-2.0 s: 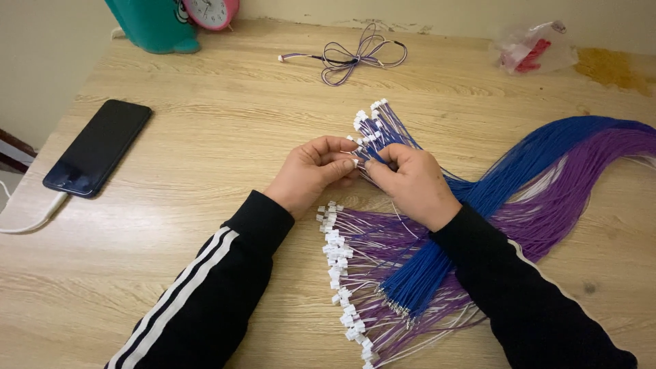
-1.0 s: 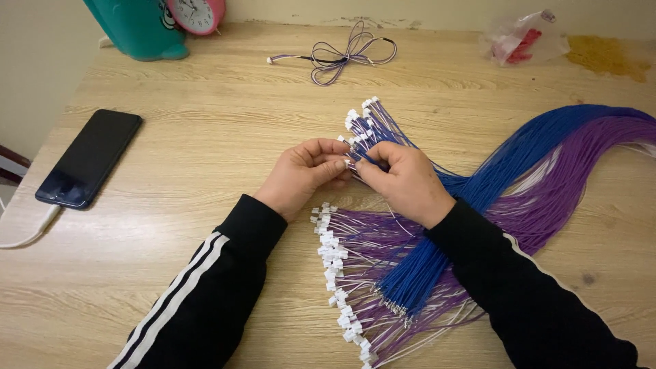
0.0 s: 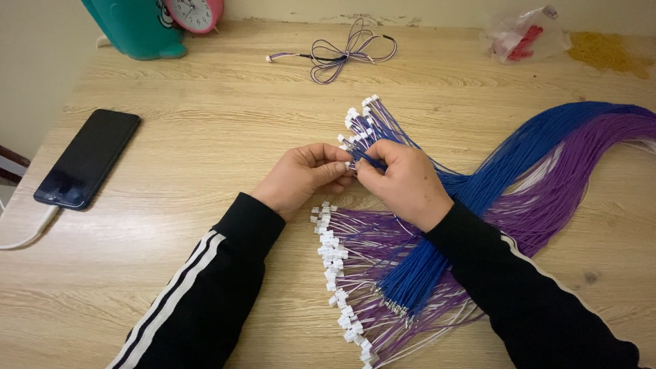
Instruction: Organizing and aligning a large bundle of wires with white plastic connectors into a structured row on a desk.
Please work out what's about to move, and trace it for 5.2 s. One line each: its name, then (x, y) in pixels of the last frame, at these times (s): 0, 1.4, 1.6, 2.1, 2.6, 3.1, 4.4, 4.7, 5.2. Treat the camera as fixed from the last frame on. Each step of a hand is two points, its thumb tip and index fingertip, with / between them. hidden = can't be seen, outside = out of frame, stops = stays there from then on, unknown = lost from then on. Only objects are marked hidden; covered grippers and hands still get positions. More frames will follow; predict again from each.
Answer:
small bunch of blue wires: (366, 158) (364, 216) (364, 192) (369, 165) (366, 161) (365, 130) (364, 112) stops
purple and white wire pair with white connector: hidden hidden (339, 211) (345, 174) (343, 173) (347, 135) (342, 122) stops
left hand: (347, 167)/(351, 159) (341, 205)/(344, 198) (339, 208)/(342, 202) (347, 179)/(351, 172) (341, 174)/(350, 168) (344, 136)/(351, 133) (338, 120)/(344, 118) (338, 119)/(344, 116) (344, 123)/(347, 120)
right hand: (360, 163)/(366, 170) (362, 236)/(354, 224) (360, 211)/(360, 209) (355, 177)/(352, 172) (356, 175)/(357, 174) (366, 119)/(365, 131) (356, 123)/(359, 126) stops

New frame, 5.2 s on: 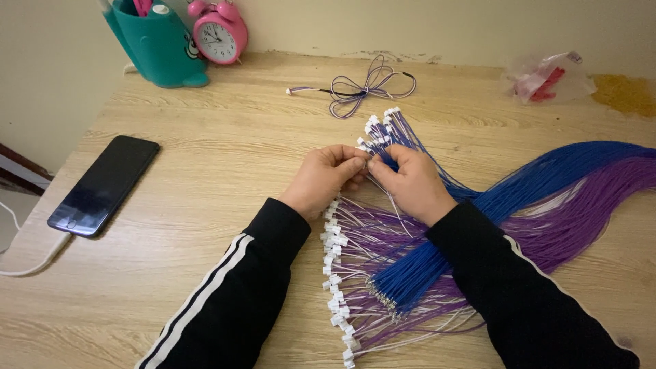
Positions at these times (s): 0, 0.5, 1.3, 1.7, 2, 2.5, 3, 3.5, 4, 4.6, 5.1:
small bunch of blue wires: (384, 156) (370, 168) (368, 161) (368, 165) (370, 161) (378, 161) (379, 161) (379, 163) (378, 152) (367, 169) (365, 165)
purple and white wire pair with white connector: hidden hidden hidden hidden hidden hidden hidden hidden hidden (341, 196) (354, 171)
left hand: (363, 162)/(367, 158) (359, 159)/(357, 157) (348, 181)/(354, 177) (358, 167)/(357, 164) (356, 170)/(357, 166) (351, 171)/(357, 156) (352, 172)/(356, 153) (356, 174)/(357, 154) (356, 170)/(358, 155) (340, 196)/(346, 187) (353, 178)/(356, 165)
right hand: (375, 165)/(378, 167) (367, 176)/(356, 168) (367, 168)/(363, 168) (367, 172)/(365, 174) (368, 166)/(366, 171) (374, 168)/(374, 174) (376, 168)/(376, 174) (376, 171)/(376, 177) (378, 155)/(372, 155) (363, 176)/(361, 178) (364, 173)/(361, 177)

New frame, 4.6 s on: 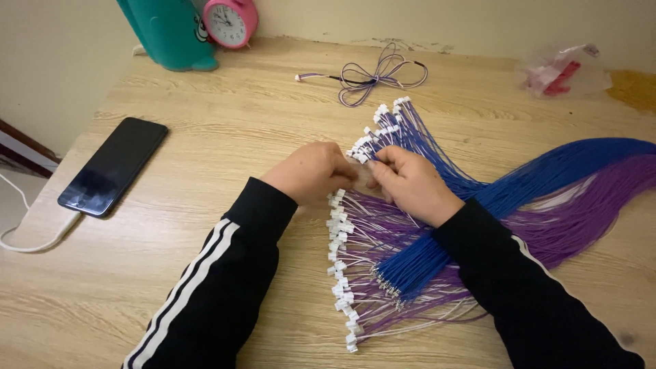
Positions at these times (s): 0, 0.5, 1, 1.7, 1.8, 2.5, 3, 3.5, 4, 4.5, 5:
small bunch of blue wires: (377, 158) (375, 154) (381, 152) (384, 154) (384, 155) (384, 159) (367, 167) (371, 168) (387, 159) (389, 159) (391, 163)
purple and white wire pair with white connector: (350, 184) (363, 159) (364, 159) (360, 161) (360, 161) (366, 163) (368, 153) hidden hidden hidden hidden
purple and white wire pair with white connector: hidden hidden hidden hidden hidden hidden hidden (356, 178) (367, 168) (365, 166) (361, 167)
left hand: (349, 184)/(355, 175) (363, 166)/(366, 153) (364, 162)/(367, 156) (356, 160)/(364, 153) (357, 161)/(365, 153) (365, 165)/(369, 157) (366, 158)/(367, 149) (358, 179)/(359, 168) (364, 172)/(366, 161) (362, 168)/(367, 158) (359, 169)/(365, 157)
right hand: (373, 164)/(370, 167) (374, 162)/(371, 166) (371, 163)/(372, 160) (382, 162)/(379, 170) (381, 163)/(379, 171) (375, 169)/(377, 171) (367, 171)/(363, 168) (366, 176)/(369, 163) (374, 170)/(375, 168) (377, 167)/(376, 168) (376, 174)/(379, 173)

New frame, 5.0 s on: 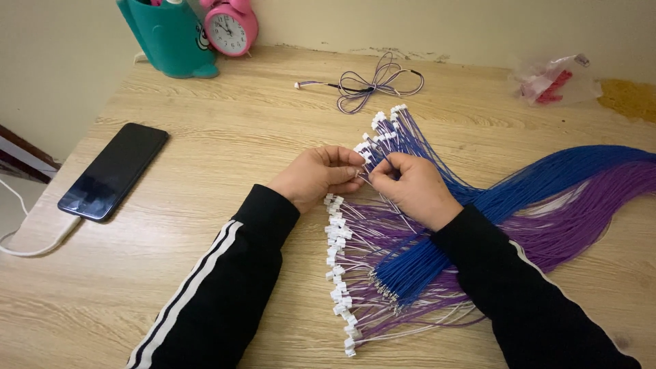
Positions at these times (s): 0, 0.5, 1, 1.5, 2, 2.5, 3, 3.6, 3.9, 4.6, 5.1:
small bunch of blue wires: (387, 168) (387, 169) (384, 168) (366, 187) (377, 172) (372, 165) (373, 163) (375, 163) (372, 165) (374, 168) (372, 170)
purple and white wire pair with white connector: hidden hidden hidden hidden (355, 176) (360, 167) (363, 164) (358, 166) (358, 165) (363, 166) (366, 172)
right hand: (373, 179)/(376, 178) (371, 178)/(374, 180) (374, 170)/(375, 175) (356, 203)/(358, 197) (372, 176)/(371, 177) (375, 167)/(371, 172) (375, 163)/(369, 171) (376, 170)/(377, 169) (373, 174)/(375, 174) (373, 171)/(378, 177) (371, 170)/(372, 171)

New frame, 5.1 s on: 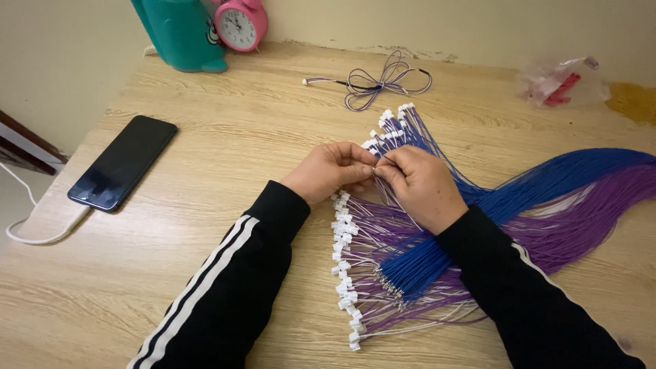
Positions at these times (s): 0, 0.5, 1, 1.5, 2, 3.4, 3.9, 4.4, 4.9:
purple and white wire pair with white connector: (373, 169) (370, 153) hidden hidden hidden hidden hidden hidden hidden
purple and white wire pair with white connector: hidden hidden (359, 172) (367, 165) (371, 163) stops
left hand: (373, 173)/(375, 161) (368, 156)/(373, 151) (363, 150)/(370, 163) (365, 166)/(375, 159) (367, 164)/(372, 160) stops
right hand: (379, 166)/(380, 168) (360, 200)/(359, 192) (375, 190)/(377, 189) (385, 166)/(382, 172) (390, 164)/(383, 166) (386, 170)/(386, 176) (387, 170)/(390, 179) (381, 169)/(383, 176) (380, 168)/(381, 171)

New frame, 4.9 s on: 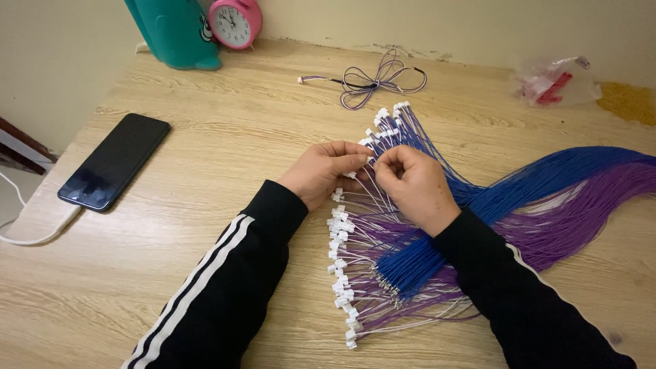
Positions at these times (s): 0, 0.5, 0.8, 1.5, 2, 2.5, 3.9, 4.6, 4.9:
single blue wire: hidden hidden hidden hidden hidden hidden (384, 208) (375, 161) (377, 162)
right hand: (378, 167)/(378, 170) (380, 166)/(379, 169) (380, 164)/(378, 166) (382, 169)/(382, 171) (382, 166)/(379, 166) (375, 220)/(378, 215) (385, 214)/(390, 217) (378, 164)/(375, 158) (385, 168)/(384, 169)

